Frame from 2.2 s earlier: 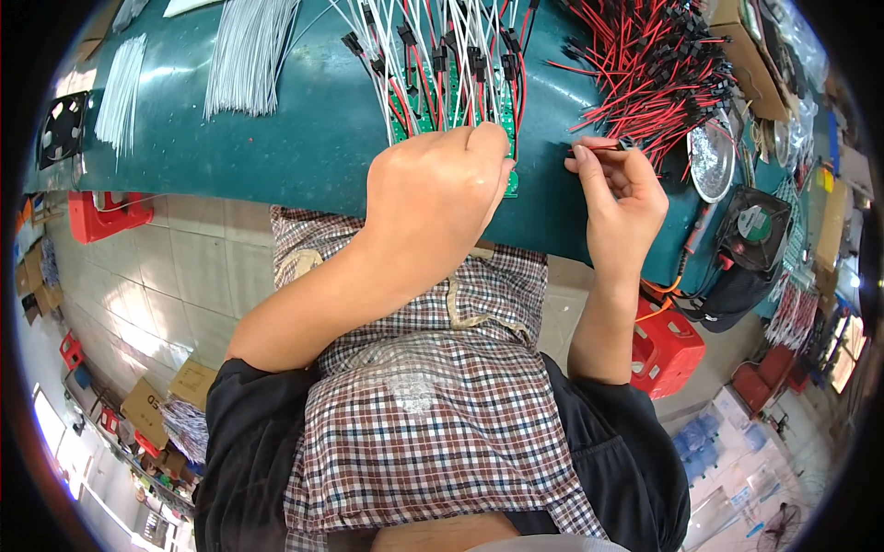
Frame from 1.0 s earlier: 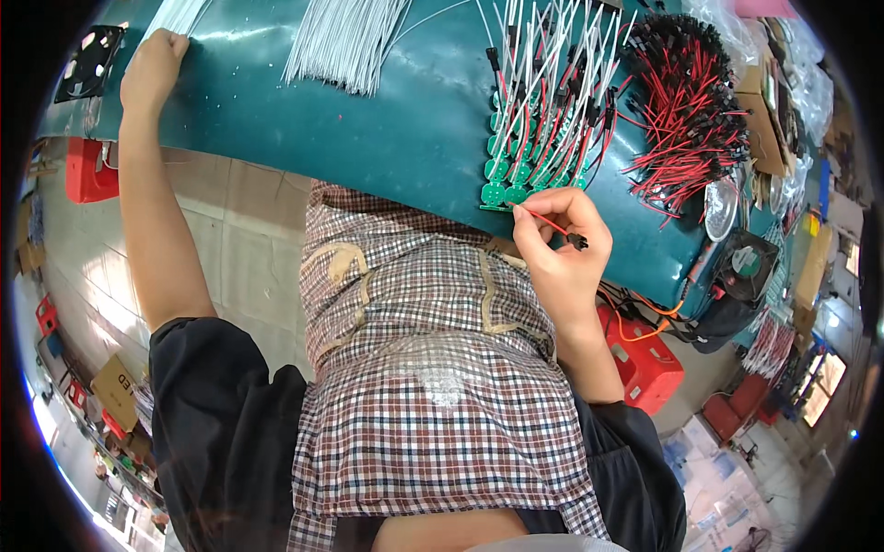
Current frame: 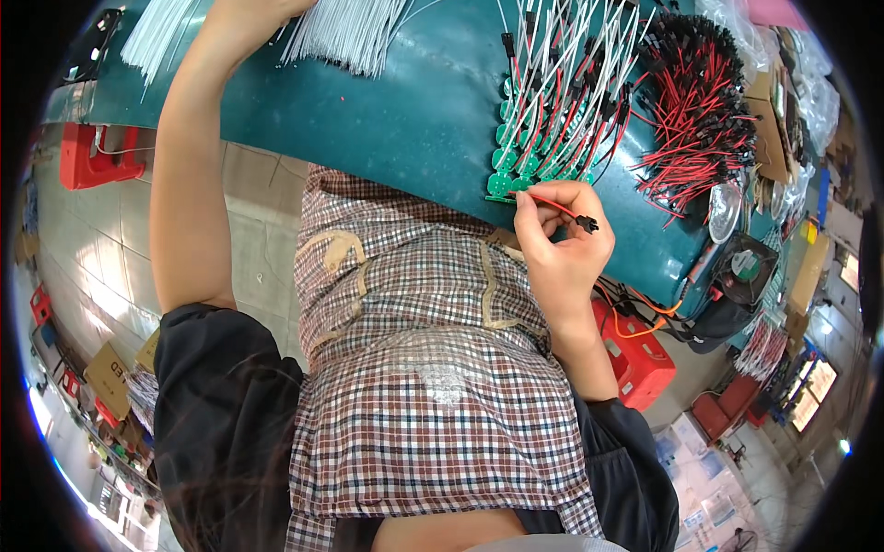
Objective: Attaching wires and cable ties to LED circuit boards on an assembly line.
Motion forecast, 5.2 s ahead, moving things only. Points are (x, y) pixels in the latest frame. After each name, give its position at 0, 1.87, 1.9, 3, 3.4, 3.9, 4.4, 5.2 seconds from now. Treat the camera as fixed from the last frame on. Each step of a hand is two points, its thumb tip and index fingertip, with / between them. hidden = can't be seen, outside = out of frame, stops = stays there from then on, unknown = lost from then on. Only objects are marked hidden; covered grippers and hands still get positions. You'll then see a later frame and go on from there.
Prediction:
red and black connector wire: (558, 207) (532, 161) (532, 160) (507, 142) stops
pair of thin white wires: hidden (396, 180) (396, 192) (421, 212) (456, 172) (465, 104) (470, 105) (505, 118)
left hand: (303, 0)/(284, 16) (441, 181)/(438, 171) (448, 188)/(448, 178) (479, 197)/(478, 190) (492, 201)/(479, 191) (487, 197)/(471, 178) stops
right hand: (520, 197)/(533, 198) (514, 196)/(519, 183) (513, 196)/(520, 183) (533, 189)/(534, 182) (610, 186)/(609, 181) (550, 186)/(556, 176) (506, 181)/(516, 170) (509, 195)/(517, 186)

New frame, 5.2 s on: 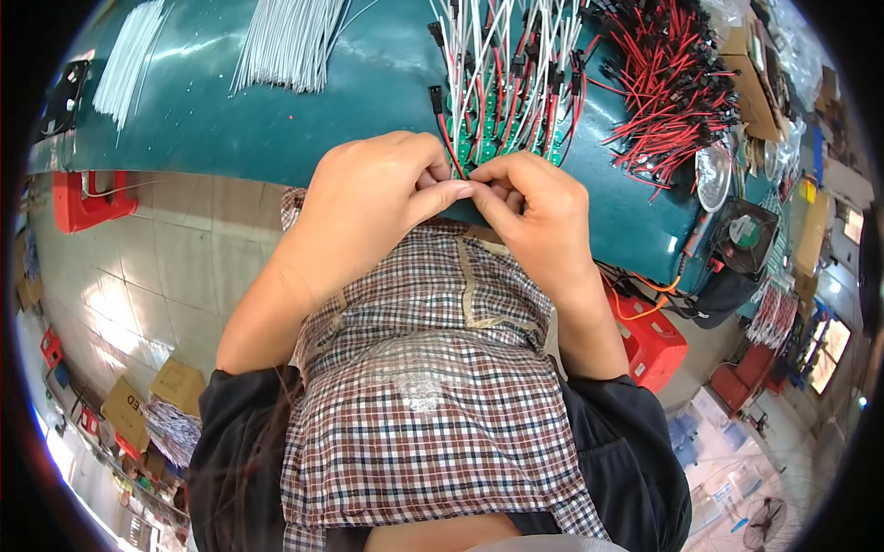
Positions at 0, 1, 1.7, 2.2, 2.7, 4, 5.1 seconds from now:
red and black connector wire: hidden hidden (504, 300) (528, 303) (607, 266) (537, 227) (515, 240)
pair of thin white wires: hidden hidden hidden hidden hidden (246, 55) (302, 140)
left hand: (449, 188)/(431, 176) (497, 238)/(517, 189) (471, 307)/(459, 302) (501, 309)/(499, 288) (165, 68)/(150, 77) (256, 34)/(246, 48) (364, 149)/(363, 138)
right hand: (473, 189)/(480, 179) (654, 184)/(653, 179) (491, 315)/(498, 306) (502, 301)/(502, 286) (576, 238)/(581, 232) (513, 211)/(521, 202) (502, 218)/(509, 211)

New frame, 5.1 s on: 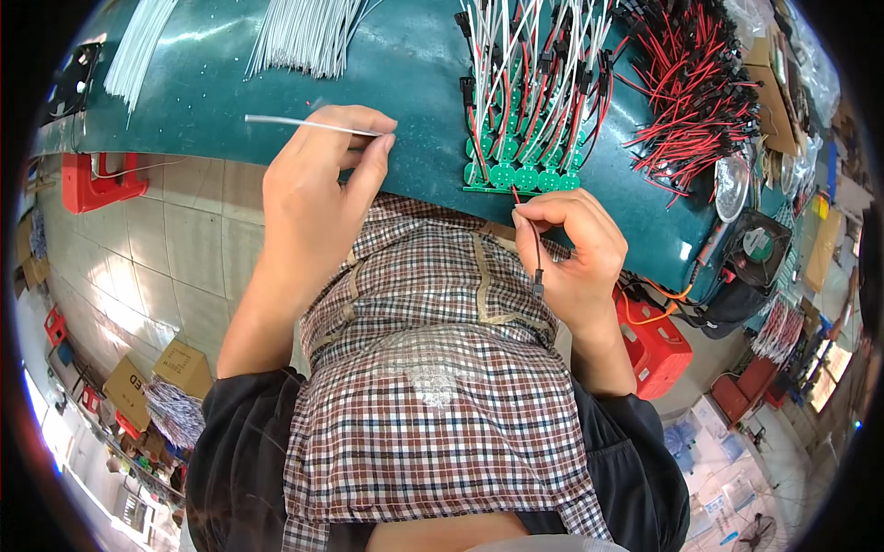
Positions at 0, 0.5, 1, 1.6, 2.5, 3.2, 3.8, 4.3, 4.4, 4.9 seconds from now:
red and black connector wire: (535, 239) (517, 156) (511, 129) (511, 129) hidden hidden hidden hidden hidden hidden
pair of thin white wires: (320, 126) (413, 227) (429, 224) (433, 227) hidden hidden hidden hidden hidden hidden
left hand: (384, 139)/(383, 127) (469, 201)/(471, 191) (472, 197)/(476, 185) (471, 197)/(480, 188) (470, 165)/(449, 162) (443, 155)/(424, 155) (396, 169)/(371, 174) (364, 159)/(340, 164) (364, 158)/(341, 161) (379, 153)/(357, 154)
right hand: (521, 216)/(529, 209) (513, 190)/(525, 182) (514, 189)/(523, 183) (555, 191)/(559, 181) (602, 190)/(610, 188) (631, 161)/(636, 160) (626, 146)/(628, 141) (630, 161)/(635, 154) (634, 165)/(637, 157) (641, 204)/(644, 194)

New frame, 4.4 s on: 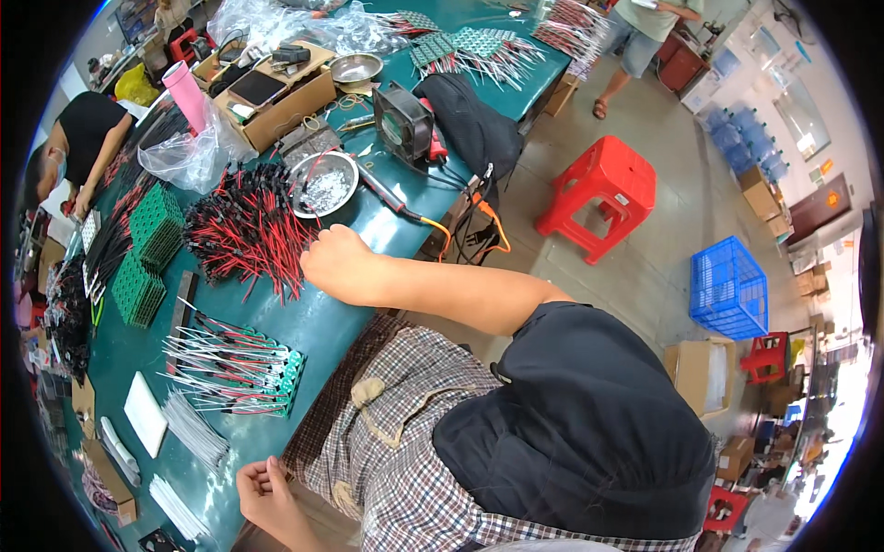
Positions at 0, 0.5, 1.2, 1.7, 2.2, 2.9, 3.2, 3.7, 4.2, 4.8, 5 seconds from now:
red and black connector wire: hidden (312, 281) (299, 312) (335, 299) hidden hidden hidden (337, 284) (345, 283) (314, 338) (311, 352)
left hand: (266, 456)/(265, 466) (263, 450)/(261, 459) (248, 422)/(245, 434) (252, 429)/(249, 437) (353, 461)/(352, 460) (334, 412)/(331, 412) (321, 421)/(319, 422) (229, 475)/(231, 478) (189, 499)/(192, 506) (180, 502)/(183, 510) (180, 475)/(180, 481)
right hand: (325, 272)/(322, 267) (335, 287)/(329, 281) (314, 301)/(307, 297) (327, 301)/(330, 295) (342, 292)/(337, 289) (302, 242)/(304, 237) (315, 245)/(316, 239) (342, 288)/(340, 286) (352, 287)/(347, 284) (320, 351)/(316, 344) (316, 367)/(313, 361)

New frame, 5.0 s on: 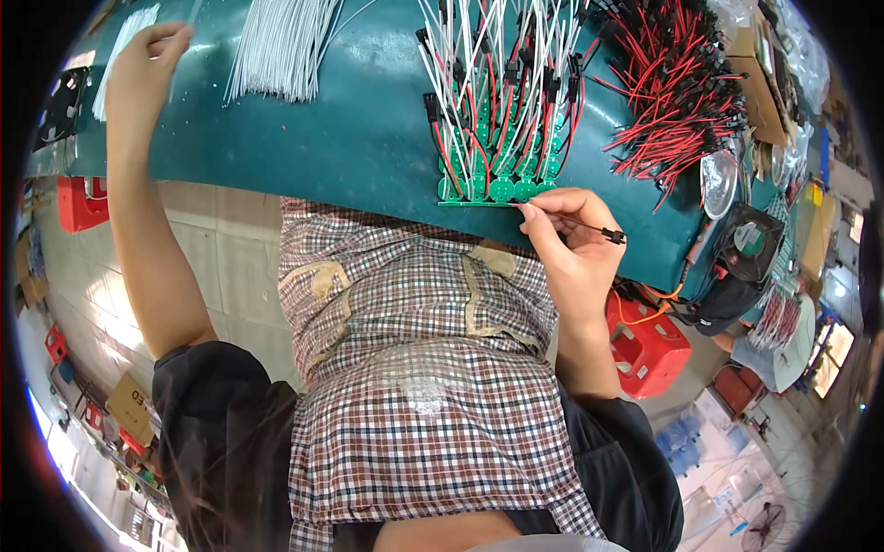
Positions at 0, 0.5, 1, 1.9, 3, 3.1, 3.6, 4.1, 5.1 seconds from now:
red and black connector wire: (569, 221) (560, 243) (555, 245) (533, 198) (495, 145) stops
pair of thin white wires: (188, 34) (231, 60) (205, 79) (320, 133) (419, 247) (420, 247) (425, 246) (431, 240) (458, 120)
left hand: (181, 30)/(172, 35) (245, 35)/(241, 45) (217, 56)/(205, 53) (372, 166)/(372, 153) (473, 205)/(473, 198) unknown
right hand: (528, 209)/(536, 203) (529, 214)/(536, 208) (529, 217)/(533, 212) (516, 205)/(526, 193) (540, 202)/(540, 189) (561, 198)/(561, 187) (639, 165)/(641, 154) (658, 159)/(660, 146) (643, 114)/(656, 127)

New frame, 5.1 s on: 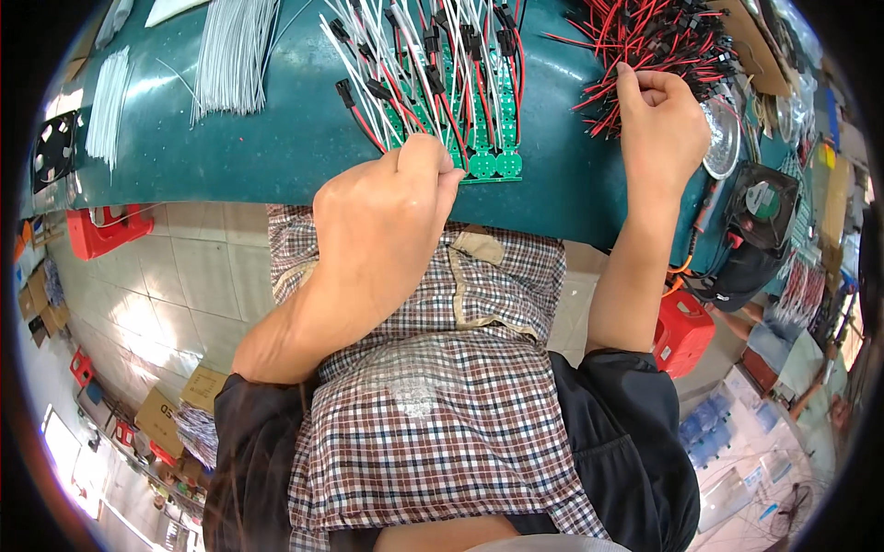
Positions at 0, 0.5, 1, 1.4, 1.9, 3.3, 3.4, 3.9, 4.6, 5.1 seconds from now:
red and black connector wire: (638, 86) (628, 114) (627, 151) (648, 172) (638, 174) (571, 196) (572, 197) (550, 181) (581, 136) (546, 132)
pair of thin white wires: hidden hidden hidden hidden (144, 96) (177, 92) (222, 107) (288, 154) (144, 316) (213, 199)
left hand: (451, 179)/(431, 177) (444, 185)/(429, 181) (166, 111)/(159, 118) (132, 103)/(126, 114) (146, 82)/(140, 92) (184, 79)/(183, 72) (220, 97)/(221, 88) (306, 157)/(296, 148) (138, 290)/(141, 289) (281, 168)/(274, 152)
right hand: (624, 71)/(642, 85) (605, 119)/(617, 115) (606, 156)/(613, 152) (622, 168)/(624, 164) (601, 169)/(610, 167) (519, 178)/(533, 181) (521, 178)/(535, 180) (511, 176)/(519, 163) (543, 152)/(551, 142) (514, 169)/(518, 155)

